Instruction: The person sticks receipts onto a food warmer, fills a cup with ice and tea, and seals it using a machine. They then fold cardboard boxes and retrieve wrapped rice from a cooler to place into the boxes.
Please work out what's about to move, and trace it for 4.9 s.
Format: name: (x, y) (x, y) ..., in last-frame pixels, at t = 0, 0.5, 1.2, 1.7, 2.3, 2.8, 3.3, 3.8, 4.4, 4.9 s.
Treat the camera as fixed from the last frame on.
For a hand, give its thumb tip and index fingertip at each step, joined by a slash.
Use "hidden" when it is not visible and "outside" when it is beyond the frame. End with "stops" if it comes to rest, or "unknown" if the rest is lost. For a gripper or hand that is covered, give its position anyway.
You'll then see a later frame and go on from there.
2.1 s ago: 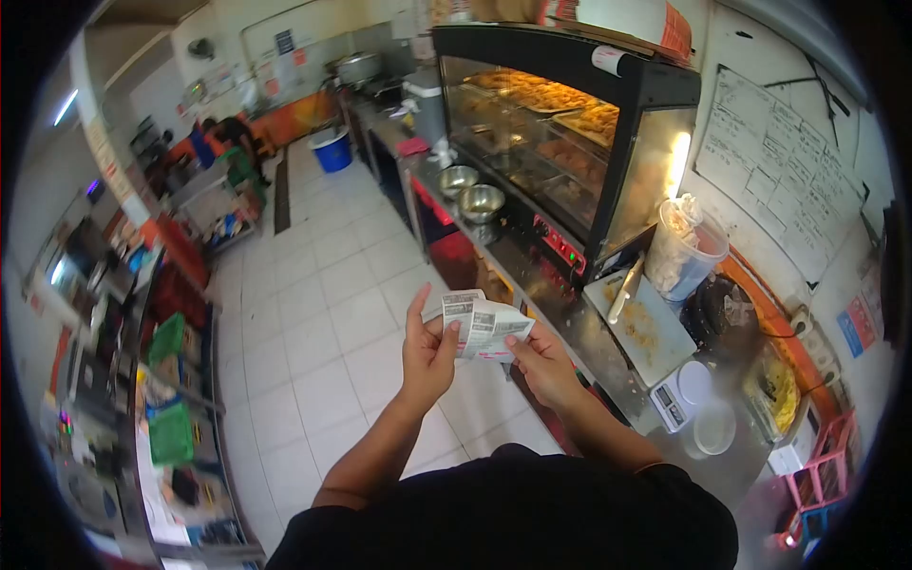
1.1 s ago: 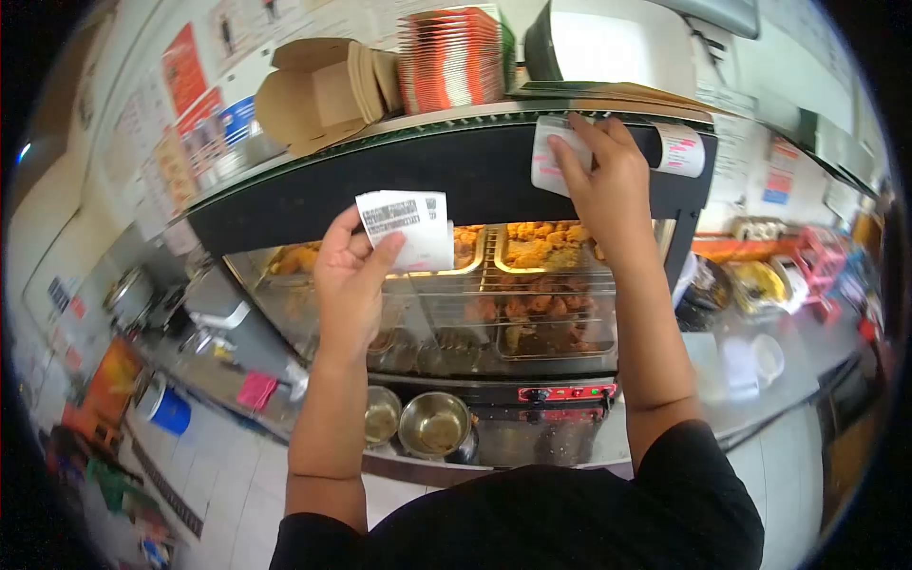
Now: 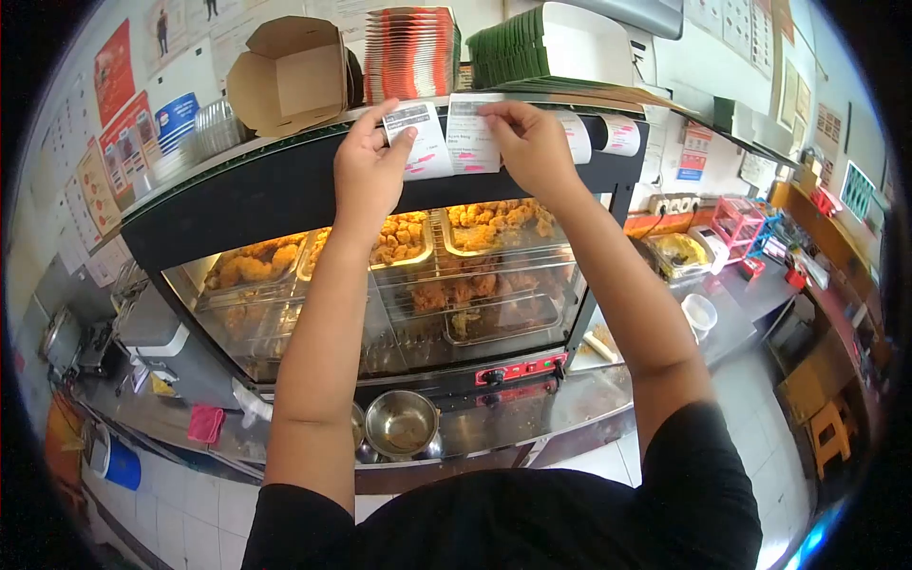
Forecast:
white paper receipt: (472, 134) (454, 155) (588, 171) (723, 208) hidden hidden hidden hidden hidden hidden
white paper receipt: (419, 140) (417, 141) (452, 132) (719, 208) hidden hidden hidden hidden hidden hidden
left hand: (411, 129)/(391, 99) (406, 127)/(394, 125) (438, 124)/(433, 117) unknown
right hand: (491, 122)/(485, 117) (453, 109)/(461, 102) (471, 124)/(488, 116) (703, 306)/(709, 237) unknown

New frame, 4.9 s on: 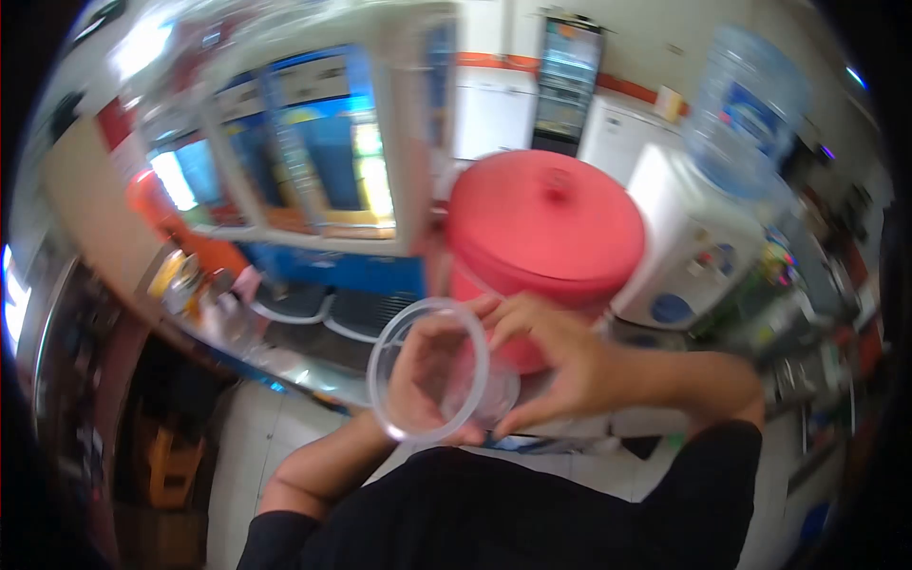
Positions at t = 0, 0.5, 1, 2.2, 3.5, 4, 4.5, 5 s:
clear plastic drink cup: (436, 375) (294, 375) (354, 345) (362, 334) (509, 175) (462, 198) (460, 195) (524, 197)
red ice bucket lid: (547, 217) (537, 209) (541, 90) (534, 115) stops
metal ice scoop: hidden hidden (486, 243) (495, 276) (574, 108) (493, 288) (528, 243) (581, 145)
left hand: (496, 437)/(473, 307) (320, 404)/(294, 363) (380, 377)/(355, 327) (386, 355)/(361, 323) (536, 196)/(505, 163) (497, 227)/(455, 175) (492, 223)/(452, 175) (545, 224)/(513, 174)
right hand: (526, 392)/(513, 317) (546, 167)/(546, 166) (549, 125)/(551, 116) (512, 280)/(512, 278) (598, 117)/(605, 112) (504, 278)/(499, 278) (565, 248)/(556, 252) (622, 156)/(625, 159)

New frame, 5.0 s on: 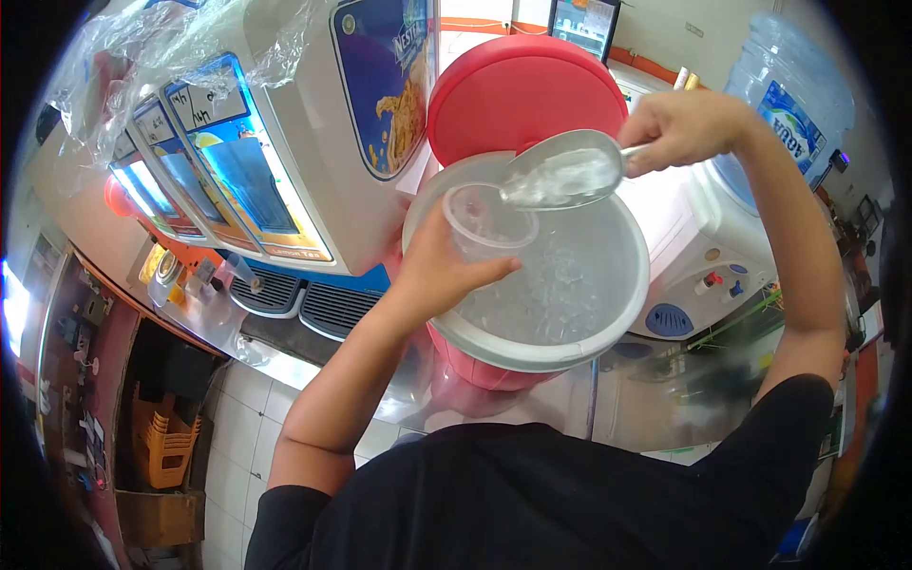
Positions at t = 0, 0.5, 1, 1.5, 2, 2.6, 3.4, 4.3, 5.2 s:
clear plastic drink cup: (489, 222) (492, 211) (465, 214) (433, 224) (409, 224) (433, 240) (516, 231) (439, 230) (183, 411)
red ice bucket lid: (524, 97) (524, 97) (524, 97) (524, 97) (524, 97) (524, 97) (524, 97) (524, 97) (550, 211)
metal ice scoop: (564, 171) (578, 167) (560, 205) (521, 273) (498, 309) (512, 309) (565, 188) (535, 226) hidden
left hand: (512, 263)/(477, 188) (518, 252)/(480, 186) (491, 251)/(448, 183) (473, 267)/(419, 178) (456, 262)/(392, 188) (482, 291)/(421, 201) (531, 274)/(501, 194) (482, 282)/(426, 190) (203, 434)/(179, 389)
right hand: (632, 176)/(636, 177) (654, 165)/(650, 155) (621, 224)/(616, 234) (467, 273)/(466, 274) (525, 292)/(515, 293) (556, 302)/(542, 300) (614, 187)/(630, 193) (588, 221)/(589, 208) (558, 146)/(555, 133)

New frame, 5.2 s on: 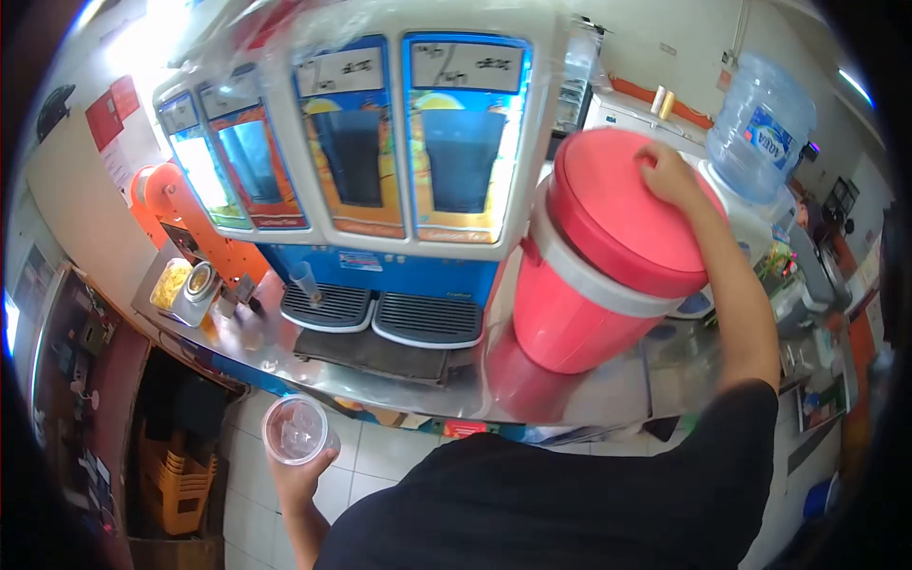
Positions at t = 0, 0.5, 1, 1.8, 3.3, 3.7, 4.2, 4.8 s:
clear plastic drink cup: (296, 430) (195, 463) (167, 406) (202, 312) (329, 304) (346, 318) (333, 314) (317, 298)
red ice bucket lid: (631, 207) (613, 251) stops
small clear measuring cup: (305, 282) (305, 282) (323, 284) (450, 283) (438, 280) (363, 304) (329, 304) (444, 295)
left hand: (337, 451)/(282, 405) (224, 481)/(186, 440) (187, 413)/(163, 389) (210, 334)/(206, 294) (322, 331)/(337, 283) (338, 341)/(352, 298) (327, 339)/(341, 296) (312, 324)/(329, 284)
right hand: (650, 160)/(644, 151) (419, 266)/(416, 250) (318, 290)/(342, 275) (443, 270)/(470, 262) (430, 271)/(459, 266) (359, 316)/(374, 298) (337, 318)/(328, 299) (435, 284)/(467, 281)

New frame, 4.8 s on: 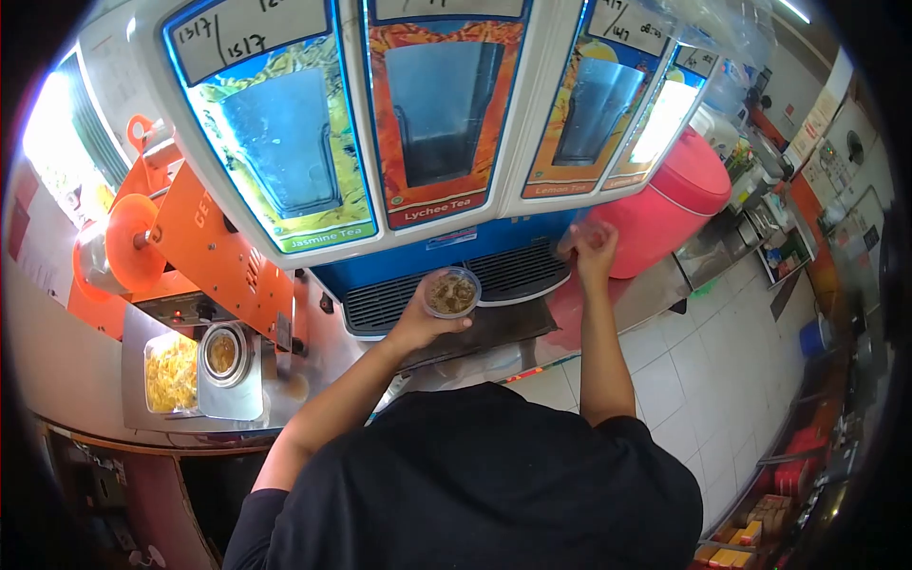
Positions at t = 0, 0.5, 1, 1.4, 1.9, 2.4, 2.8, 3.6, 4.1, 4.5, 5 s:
clear plastic drink cup: (450, 294) (441, 293) (441, 299) (436, 306) (366, 315) (254, 362) (170, 431) (212, 412) (218, 402) (213, 411) (213, 409)
small clear measuring cup: (576, 239) (559, 226) (477, 282) (446, 283) (416, 277) hidden hidden hidden hidden (392, 292) (392, 292)
metal sliding cup tray of sealer: (228, 376) (228, 376) (228, 376) (228, 376) (228, 376) (228, 376) (222, 381) (226, 376) (220, 337) (215, 336) (175, 375)
left hand: (469, 326)/(449, 273) (462, 323)/(436, 272) (456, 329)/(435, 278) (446, 336)/(425, 285) (385, 341)/(351, 293) (259, 401)/(227, 342) (179, 443)/(154, 416) (218, 417)/(194, 405) (220, 409)/(194, 404) (217, 432)/(191, 425) (188, 408)/(192, 396)
right hand: (565, 232)/(589, 220) (559, 214)/(583, 196) (491, 289)/(495, 261) (466, 293)/(444, 283) (416, 294)/(432, 262) (282, 351)/(287, 332) (204, 399)/(204, 388) (225, 424)/(217, 406) (227, 363)/(219, 348) (226, 357)/(221, 343) (108, 348)/(77, 331)

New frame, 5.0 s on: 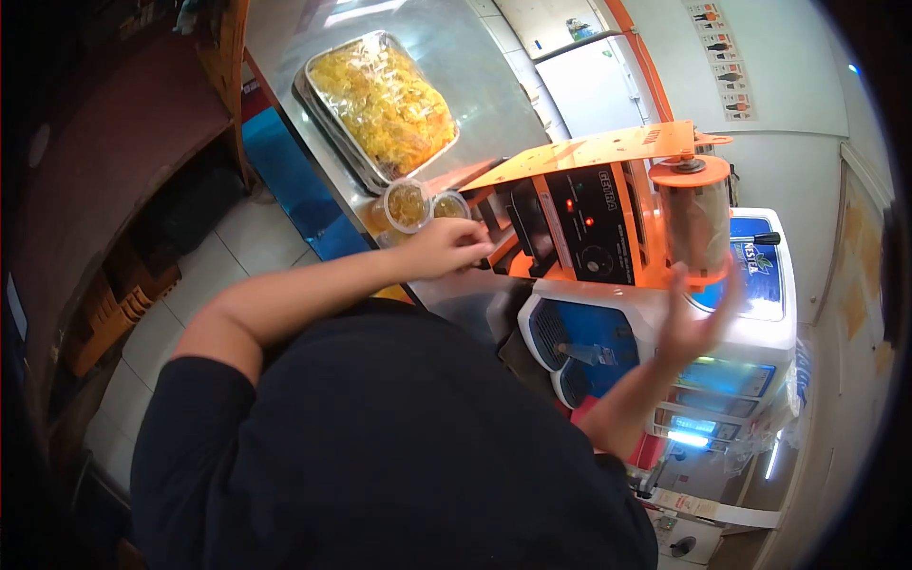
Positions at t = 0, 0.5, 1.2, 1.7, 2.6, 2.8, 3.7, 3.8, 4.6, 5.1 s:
clear plastic drink cup: (520, 241) (520, 241) (520, 241) (520, 241) (520, 241) (520, 241) (520, 241) (520, 241) (556, 269) (552, 226)
metal sliding cup tray of sealer: (524, 228) (528, 229) hidden hidden hidden hidden (515, 241) (502, 250) (490, 277) (539, 249)
sealer lever with black grip: (757, 239) (757, 238) (748, 186) (762, 219) (675, 358) (680, 353) (747, 263) (747, 263) (747, 263) hidden
left hand: (486, 253)/(487, 242) (522, 223)/(518, 224) (566, 271)/(561, 249) (685, 260)/(739, 259) (694, 263)/(738, 260) (692, 263)/(727, 265) (506, 246)/(495, 240) (485, 259)/(474, 257) (544, 283)/(591, 257) (560, 201)/(560, 222)
right hand: (663, 259)/(709, 244) (705, 232)/(693, 191) (747, 220)/(751, 173) (781, 211)/(773, 226) (679, 439)/(651, 425) (686, 436)/(658, 420) (741, 319)/(744, 314) (656, 322)/(650, 321) (553, 280)/(532, 249) (565, 290)/(525, 263)

